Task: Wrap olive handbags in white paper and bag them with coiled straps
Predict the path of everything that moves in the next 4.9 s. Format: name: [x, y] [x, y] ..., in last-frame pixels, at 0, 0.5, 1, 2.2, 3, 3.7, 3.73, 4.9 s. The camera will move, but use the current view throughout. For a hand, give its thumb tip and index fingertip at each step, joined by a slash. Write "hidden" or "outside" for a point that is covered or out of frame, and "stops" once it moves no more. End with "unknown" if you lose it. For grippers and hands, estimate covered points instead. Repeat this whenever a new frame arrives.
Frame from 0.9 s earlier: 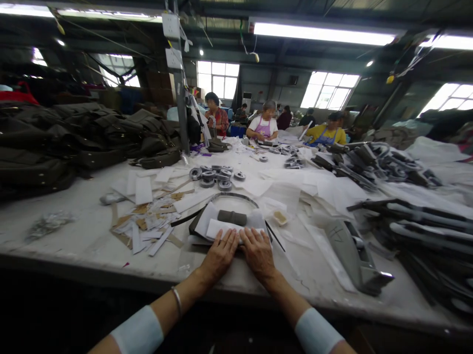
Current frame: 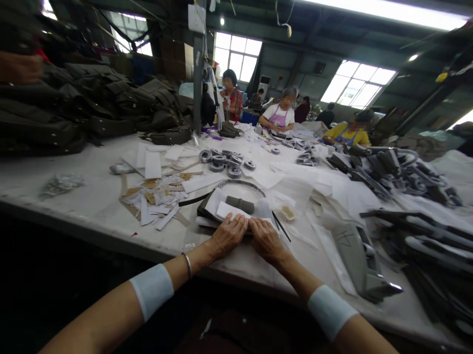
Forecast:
translucent white wrapping strip: [294, 253] [294, 253] [294, 253] [294, 253] [284, 258] [250, 272] [251, 270] [256, 210]
left hand: [243, 230]/[248, 221] [245, 221]/[250, 214] [238, 216]/[249, 204] [238, 231]/[246, 224] [237, 228]/[246, 222] [239, 235]/[248, 227] [239, 235]/[248, 227] [240, 240]/[249, 232]
right hand: [256, 231]/[248, 222] [255, 227]/[249, 212] [249, 219]/[244, 212] [288, 215]/[287, 213] [287, 256]/[286, 258] [253, 299]/[250, 293] [255, 288]/[254, 285] [261, 205]/[258, 206]

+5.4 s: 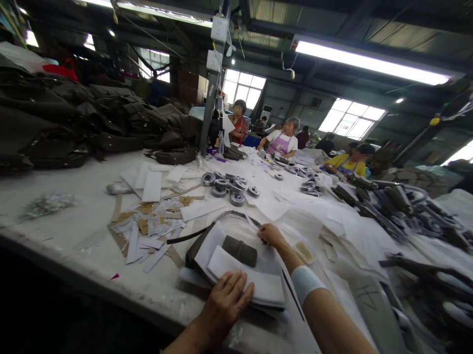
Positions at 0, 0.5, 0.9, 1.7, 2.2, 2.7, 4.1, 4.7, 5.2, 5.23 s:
translucent white wrapping strip: [253, 224] [258, 217] [257, 237] [261, 229] [252, 220] [258, 214] [261, 281] [259, 309] stops
left hand: [246, 296]/[254, 285] [245, 296]/[254, 285] [245, 296]/[255, 284] [246, 298]/[254, 285] [246, 298]/[254, 285] [246, 297]/[253, 285] [255, 300]/[265, 285] [257, 303]/[269, 291] stops
right hand: [257, 230]/[260, 231] [255, 223]/[258, 223] [256, 239]/[261, 241] [267, 237]/[260, 222] [253, 232]/[254, 222] [254, 216]/[255, 217] [270, 314]/[256, 304] [246, 244]/[250, 253] [258, 259]/[256, 260] [259, 261]/[257, 260]

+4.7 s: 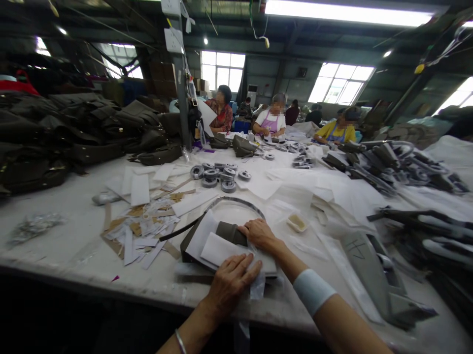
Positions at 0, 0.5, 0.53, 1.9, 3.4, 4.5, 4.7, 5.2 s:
translucent white wrapping strip: [257, 279] [258, 280] [258, 281] [272, 330] [251, 284] [262, 263] stops
left hand: [250, 275]/[261, 263] [252, 277]/[261, 264] [252, 277]/[262, 264] [253, 275]/[265, 264] [256, 285]/[263, 273] [261, 270]/[255, 270] [262, 271]/[254, 275] [257, 263]/[253, 271]
right hand: [238, 226]/[243, 233] [250, 237]/[250, 238] [251, 238]/[250, 238] [285, 344]/[271, 344] [251, 280]/[245, 282] [264, 269]/[264, 279] [266, 262]/[264, 270] [258, 251]/[260, 255]

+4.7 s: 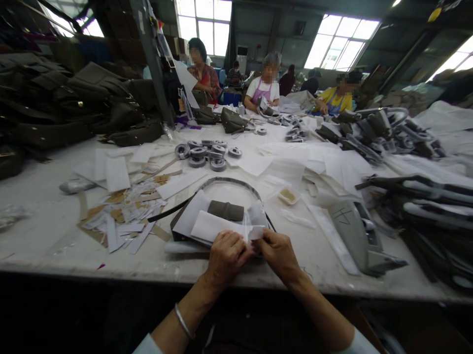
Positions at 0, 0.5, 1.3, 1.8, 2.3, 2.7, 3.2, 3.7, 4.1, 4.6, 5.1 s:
translucent white wrapping strip: [253, 236] [253, 236] [256, 237] [261, 264] [254, 282] [257, 281] [246, 278] [251, 254] [249, 228] [250, 224] [251, 230]
left hand: [253, 246]/[245, 251] [248, 240]/[244, 247] [253, 248]/[249, 240] [242, 253]/[248, 234] [238, 249]/[249, 234] [239, 248]/[250, 236] [241, 248]/[252, 241] [245, 247]/[253, 241] [240, 253]/[253, 240] [250, 249]/[248, 243] [245, 245]/[251, 241]
right hand: [257, 238]/[255, 245] [249, 228]/[251, 232] [250, 218]/[252, 224] [271, 245]/[266, 257] [252, 250]/[247, 240] [257, 253]/[249, 257] [258, 271]/[250, 276] [250, 251]/[257, 252] [252, 247]/[250, 247] [250, 245]/[248, 246] [254, 247]/[255, 246]

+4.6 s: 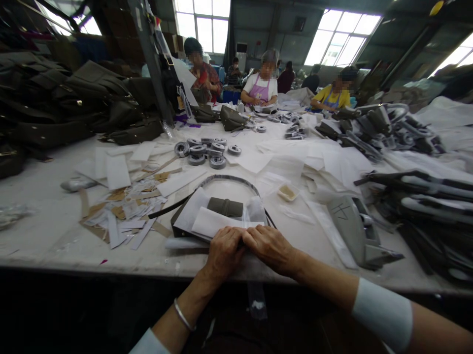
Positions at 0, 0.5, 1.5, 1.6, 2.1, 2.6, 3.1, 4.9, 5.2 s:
translucent white wrapping strip: [248, 219] [249, 225] [260, 271] [259, 260] [250, 232] [252, 231] [253, 232] [254, 230] [257, 231]
piece of clear tape: hidden hidden hidden hidden hidden hidden hidden [377, 232] [407, 245]
right hand: [249, 240]/[246, 240] [253, 241]/[254, 240] [259, 262]/[252, 264] [260, 256]/[251, 256] [245, 227]/[247, 233] [245, 224]/[246, 228] [246, 223]/[247, 222] [383, 230]/[379, 236] [421, 248]/[415, 250]

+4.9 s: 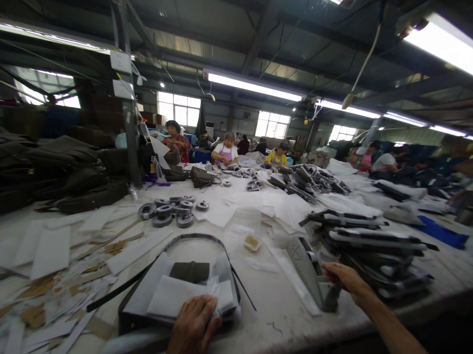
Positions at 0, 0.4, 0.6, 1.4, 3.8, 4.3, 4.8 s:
piece of clear tape: [322, 268] [339, 275] [341, 294] hidden [218, 285] [218, 279] hidden
right hand: [323, 265]/[325, 272] [345, 274]/[346, 279] [344, 293]/[348, 302] unknown

